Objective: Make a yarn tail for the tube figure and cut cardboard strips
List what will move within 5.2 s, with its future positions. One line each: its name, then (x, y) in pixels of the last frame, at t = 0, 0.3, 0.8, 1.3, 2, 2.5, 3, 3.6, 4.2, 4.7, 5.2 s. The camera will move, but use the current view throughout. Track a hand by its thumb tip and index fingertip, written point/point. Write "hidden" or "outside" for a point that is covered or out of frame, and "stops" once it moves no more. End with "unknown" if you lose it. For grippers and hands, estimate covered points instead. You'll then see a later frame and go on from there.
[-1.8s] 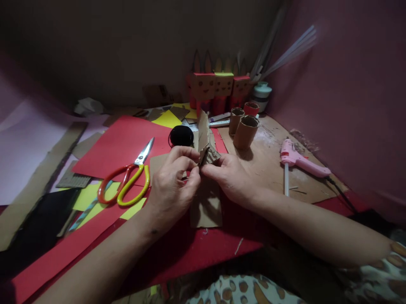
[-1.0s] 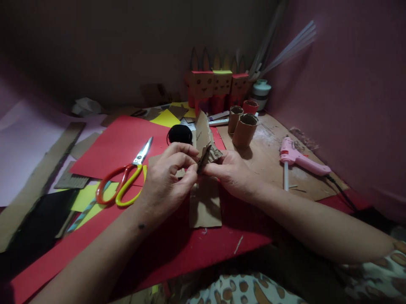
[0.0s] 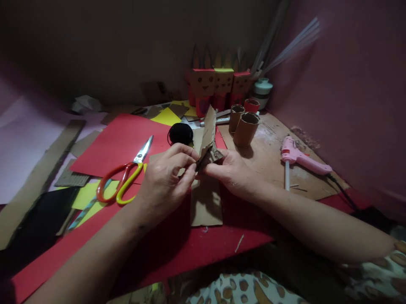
creased corrugated cardboard strip: (211, 144) (212, 145) (212, 145) (210, 147) (210, 147) (209, 149) (209, 144) (215, 133) (219, 127) (220, 134) (216, 136)
thin cardboard layer printed 48B: (208, 132) (209, 133) (207, 135) (205, 137) (206, 136) (204, 139) (202, 136) (206, 124) (207, 114) (209, 124) (206, 128)
left hand: (195, 165)/(197, 172) (197, 167)/(200, 174) (196, 167)/(202, 168) (197, 168)/(203, 170) (199, 167)/(205, 173) (197, 166)/(199, 174) (198, 165)/(203, 164) (203, 150)/(210, 144) (211, 143)/(222, 134) (211, 154)/(222, 144) (207, 158)/(217, 150)
right hand: (206, 172)/(203, 167) (204, 171)/(212, 175) (209, 173)/(212, 176) (209, 176)/(214, 178) (206, 175)/(213, 178) (206, 175)/(206, 181) (207, 164)/(209, 173) (215, 156)/(217, 163) (221, 154)/(230, 166) (224, 155)/(225, 163) (221, 160)/(218, 165)

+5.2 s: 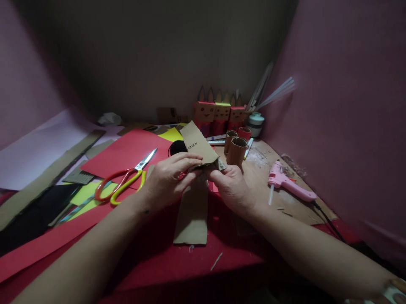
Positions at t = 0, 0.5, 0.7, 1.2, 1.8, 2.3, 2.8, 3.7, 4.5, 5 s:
creased corrugated cardboard strip: (206, 152) (205, 156) (206, 157) (206, 157) (204, 157) (206, 158) (206, 160) (207, 156) (210, 159) (208, 163)
thin cardboard layer printed 48B: (198, 144) (199, 146) (200, 148) (200, 146) (198, 145) (201, 147) (201, 146) (205, 145) (210, 141) (207, 143)
left hand: (196, 169)/(206, 164) (195, 175)/(200, 174) (194, 173)/(199, 176) (199, 176)/(205, 170) (199, 174)/(201, 169) (199, 177)/(204, 172) (199, 179)/(201, 178) (196, 174)/(199, 176) (198, 175)/(200, 176) (205, 178)/(208, 171)
right hand: (208, 173)/(205, 177) (203, 179)/(212, 190) (203, 179)/(211, 188) (203, 183)/(210, 189) (202, 184)/(207, 190) (201, 186)/(207, 197) (200, 191)/(207, 201) (195, 193)/(197, 183) (203, 192)/(199, 178) (204, 175)/(203, 171)

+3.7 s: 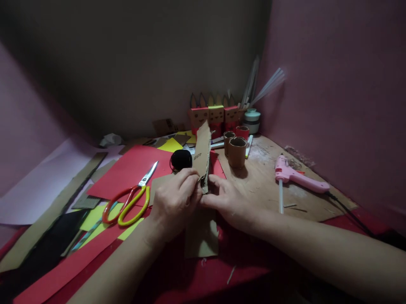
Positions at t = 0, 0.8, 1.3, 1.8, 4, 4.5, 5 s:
creased corrugated cardboard strip: (206, 162) (209, 166) (209, 169) (210, 172) (201, 196) (203, 201) (205, 196)
thin cardboard layer printed 48B: (202, 152) (206, 148) (205, 150) (207, 160) (171, 171) (180, 170) (173, 173)
left hand: (197, 183)/(201, 184) (200, 184)/(202, 184) (207, 185)/(209, 177) (201, 187)/(206, 178) (176, 183)/(188, 170) (190, 185)/(189, 163) (176, 183)/(192, 172)
right hand: (200, 202)/(200, 192) (207, 201)/(200, 187) (206, 182)/(204, 178) (205, 184)/(197, 184) (196, 201)/(181, 188) (186, 191)/(179, 175) (197, 197)/(181, 187)

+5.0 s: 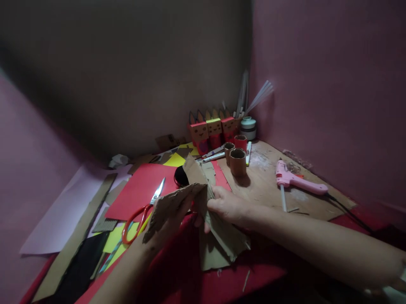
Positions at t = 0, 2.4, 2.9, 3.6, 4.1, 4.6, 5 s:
creased corrugated cardboard strip: (214, 211) (207, 210) (206, 216) (210, 224) (212, 224) (207, 230) (200, 225)
thin cardboard layer printed 48B: (184, 194) (117, 177) (127, 189) stops
left hand: (186, 200)/(199, 188) (125, 170)/(130, 178) (190, 186)/(191, 186) (158, 169)/(159, 173) (174, 201)/(181, 190) (186, 178)/(186, 173) (175, 174)/(176, 171)
right hand: (207, 213)/(191, 205) (206, 212)/(196, 184) (199, 210)/(187, 187) (196, 204)/(187, 207) (198, 198)/(185, 212) (194, 219)/(189, 237) (196, 226)/(195, 250)

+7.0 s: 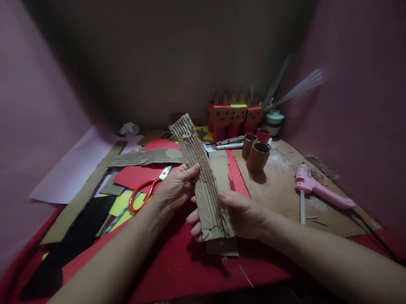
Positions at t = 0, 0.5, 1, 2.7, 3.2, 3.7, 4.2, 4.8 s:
creased corrugated cardboard strip: (203, 179) (206, 158) (202, 166) (158, 154) stops
plain flat cardboard strip: (221, 182) (221, 182) (221, 182) (221, 182) (221, 182) (221, 208) (214, 174) (221, 163)
left hand: (202, 164)/(205, 165) (199, 164)/(208, 157) (207, 173)/(209, 169) (156, 156)/(148, 145) (238, 214)/(215, 174) (216, 188)/(209, 189) (212, 177)/(211, 179) (205, 169)/(208, 172)
right hand: (220, 189)/(195, 204) (213, 197)/(208, 184) (209, 203)/(204, 192) unknown

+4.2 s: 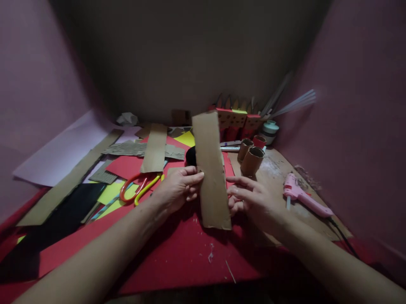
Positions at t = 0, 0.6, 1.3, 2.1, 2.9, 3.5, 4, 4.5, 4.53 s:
plain flat cardboard strip: (211, 171) (221, 162) (227, 160) (215, 162) (212, 170) (221, 170) (228, 172) (228, 176) (228, 176)
left hand: (208, 174)/(207, 176) (204, 166)/(205, 169) (232, 208)/(220, 201) (212, 177)/(209, 185) (208, 179)/(206, 190) (209, 186)/(205, 183) (237, 216)/(230, 213) (231, 212)/(233, 210) (232, 212)/(233, 211)
right hand: (229, 191)/(224, 181) (223, 177)/(216, 178) (224, 177)/(222, 173) (211, 202)/(224, 168) (211, 202)/(219, 175) (225, 184)/(222, 181) (229, 175)/(226, 188) (227, 176)/(218, 182) (227, 177)/(219, 183)

